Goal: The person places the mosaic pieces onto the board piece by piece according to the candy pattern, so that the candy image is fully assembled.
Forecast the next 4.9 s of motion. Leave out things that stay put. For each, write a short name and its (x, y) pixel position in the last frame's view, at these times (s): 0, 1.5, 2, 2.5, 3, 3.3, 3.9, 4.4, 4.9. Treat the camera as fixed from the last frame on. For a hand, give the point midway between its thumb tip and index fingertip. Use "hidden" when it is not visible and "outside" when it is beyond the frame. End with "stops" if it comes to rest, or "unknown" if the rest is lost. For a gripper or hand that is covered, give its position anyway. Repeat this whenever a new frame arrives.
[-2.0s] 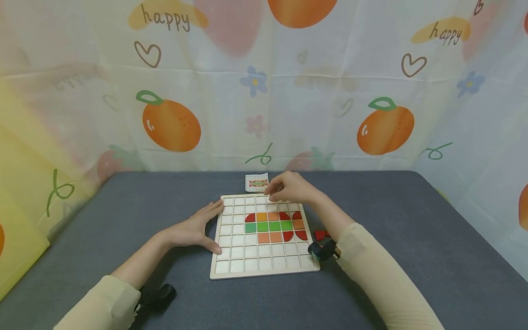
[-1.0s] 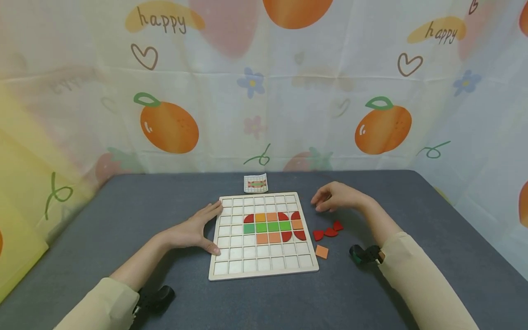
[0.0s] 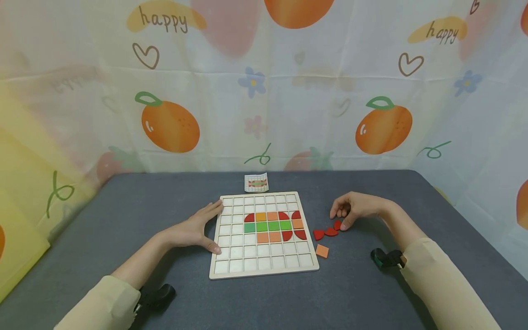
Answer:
red quarter-circle tile: (337, 225) (324, 211) (297, 208) (266, 219) (248, 233) (247, 235) stops
right hand: (331, 223) (318, 212) (290, 210) (260, 218) (243, 231) (241, 231) (243, 234) (239, 238) (241, 238)

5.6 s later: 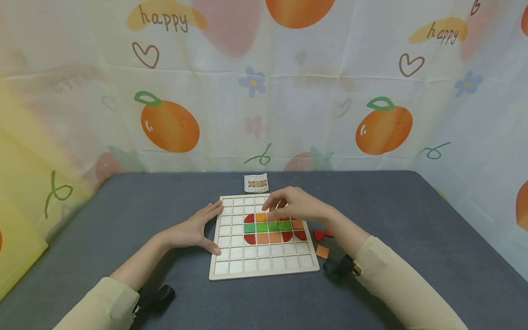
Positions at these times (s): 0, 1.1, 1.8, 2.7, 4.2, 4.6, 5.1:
orange square tile: (323, 252) (323, 252) (323, 252) (323, 252) (275, 216) (251, 211) (239, 222)
right hand: (262, 214) (312, 216) (316, 225) (316, 247) (268, 213) (244, 208) (232, 218)

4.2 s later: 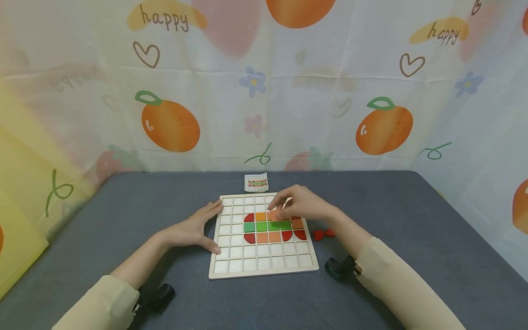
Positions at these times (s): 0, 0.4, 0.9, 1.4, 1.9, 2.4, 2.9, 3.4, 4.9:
orange square tile: (275, 215) (251, 210) (239, 221) (238, 228) stops
right hand: (268, 213) (244, 207) (231, 218) (232, 224) (231, 226) (249, 207) (286, 208) (308, 223) (313, 232)

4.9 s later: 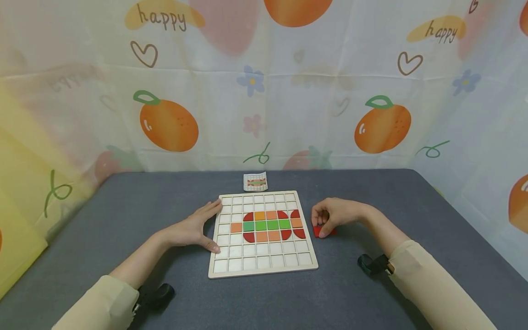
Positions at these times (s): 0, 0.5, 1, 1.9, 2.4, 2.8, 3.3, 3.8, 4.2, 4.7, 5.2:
red quarter-circle tile: (317, 231) (314, 224) (311, 217) (278, 197) (255, 195) (238, 206) (236, 216) stops
right hand: (312, 231) (311, 223) (301, 214) (271, 196) (250, 194) (233, 202) (231, 212) (230, 214) (231, 212) (244, 201) (272, 197)

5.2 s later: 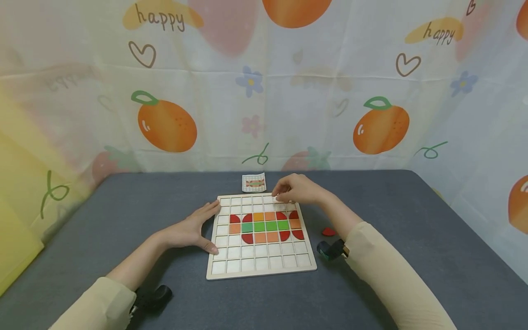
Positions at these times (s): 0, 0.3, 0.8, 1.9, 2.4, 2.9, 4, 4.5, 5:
red quarter-circle tile: (328, 232) (328, 232) (328, 232) (328, 232) (326, 224) (315, 217) (268, 209) (244, 224) (233, 237)
right hand: (270, 198) (288, 204) (317, 216) (323, 231) (323, 223) (311, 216) (264, 207) (240, 222) (230, 234)

